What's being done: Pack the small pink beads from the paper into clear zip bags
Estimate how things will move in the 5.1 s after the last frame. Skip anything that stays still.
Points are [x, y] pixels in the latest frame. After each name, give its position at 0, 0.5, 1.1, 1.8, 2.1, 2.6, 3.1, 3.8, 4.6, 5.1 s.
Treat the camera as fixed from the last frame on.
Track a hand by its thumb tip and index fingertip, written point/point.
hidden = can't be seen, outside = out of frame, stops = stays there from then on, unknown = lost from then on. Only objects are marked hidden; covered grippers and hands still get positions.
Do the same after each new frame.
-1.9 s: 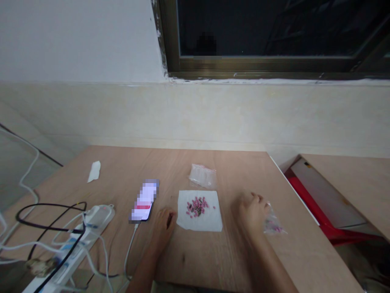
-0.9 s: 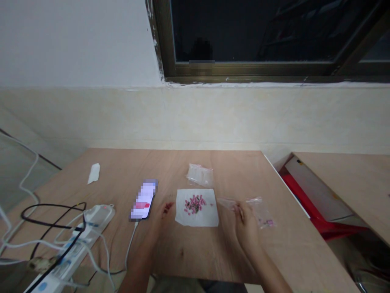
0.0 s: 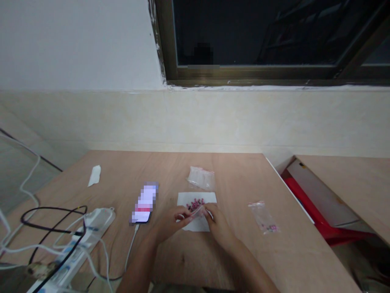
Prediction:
clear zip bag: [196, 213] [194, 217] [192, 217] [193, 220] [190, 212] [192, 220] [187, 215] [184, 214] [187, 212] [184, 211]
left hand: [191, 218]/[193, 220] [193, 223]/[188, 227] [192, 215]/[190, 221] [195, 220]/[193, 226] [186, 208]/[184, 214] [184, 221]/[185, 219] [179, 213]/[176, 220] [175, 214]/[173, 217] [179, 210]/[176, 220] [177, 214]/[175, 225]
right hand: [203, 209]/[199, 215] [198, 215]/[199, 217] [191, 211]/[196, 221] [191, 215]/[198, 225] [194, 211]/[200, 218] [194, 218]/[192, 219] [197, 211]/[199, 213] [197, 215]/[199, 221] [198, 214]/[199, 220] [229, 189]/[231, 187]

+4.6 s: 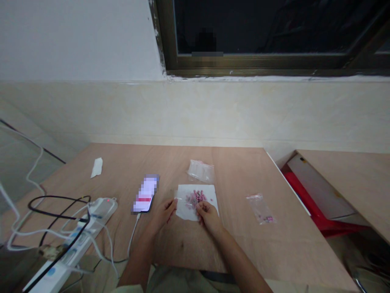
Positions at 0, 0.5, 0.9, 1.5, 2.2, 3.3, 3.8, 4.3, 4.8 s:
clear zip bag: [186, 202] [182, 202] [181, 199] [184, 200] [194, 203] [196, 217] [198, 199] [206, 173] [206, 173]
clear zip bag: [261, 209] [261, 209] [261, 209] [261, 209] [261, 209] [261, 209] [261, 209] [261, 209] [241, 208]
left hand: [178, 201]/[176, 210] [177, 204]/[174, 214] [176, 201]/[174, 210] [177, 204]/[175, 214] [180, 204]/[184, 204] [189, 203]/[190, 207] [183, 195]/[185, 198] [173, 197]/[176, 199] [182, 209]/[184, 205]
right hand: [197, 204]/[198, 211] [228, 182]/[230, 180] [237, 184]/[234, 182] [205, 191]/[204, 192] [203, 200]/[206, 206] [200, 199]/[202, 206] [205, 195]/[209, 203] [237, 187]/[246, 184] [247, 213]/[241, 208]

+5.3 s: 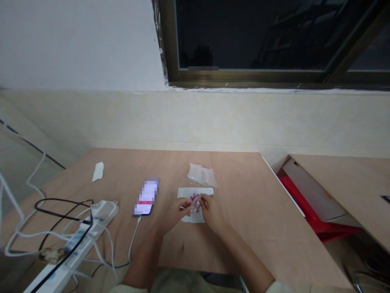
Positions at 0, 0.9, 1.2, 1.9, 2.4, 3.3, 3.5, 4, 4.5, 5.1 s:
clear zip bag: [196, 204] [193, 204] [191, 205] [187, 207] [186, 208] [189, 204] [190, 204] [191, 203] [195, 202] [196, 217]
left hand: [194, 207]/[196, 208] [193, 209]/[190, 215] [186, 202]/[182, 207] [183, 205]/[184, 214] [180, 207]/[178, 214] [181, 201]/[178, 204] [182, 201]/[179, 203] [183, 200]/[180, 202] [185, 213]/[182, 214] [189, 205]/[190, 207]
right hand: [201, 200]/[197, 201] [194, 204]/[195, 212] [198, 206]/[201, 211] [191, 202]/[191, 203] [194, 208]/[196, 213] [198, 206]/[198, 212] [198, 206]/[198, 211] [199, 204]/[199, 210] [205, 194]/[204, 199] [203, 203]/[205, 209]

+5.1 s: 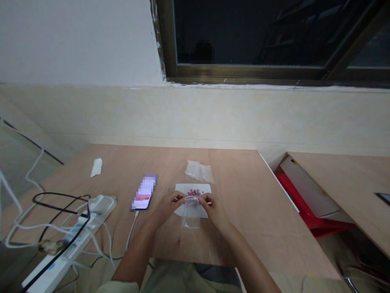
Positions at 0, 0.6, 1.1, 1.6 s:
clear zip bag: [191, 211] [191, 205] [192, 209] [193, 203]

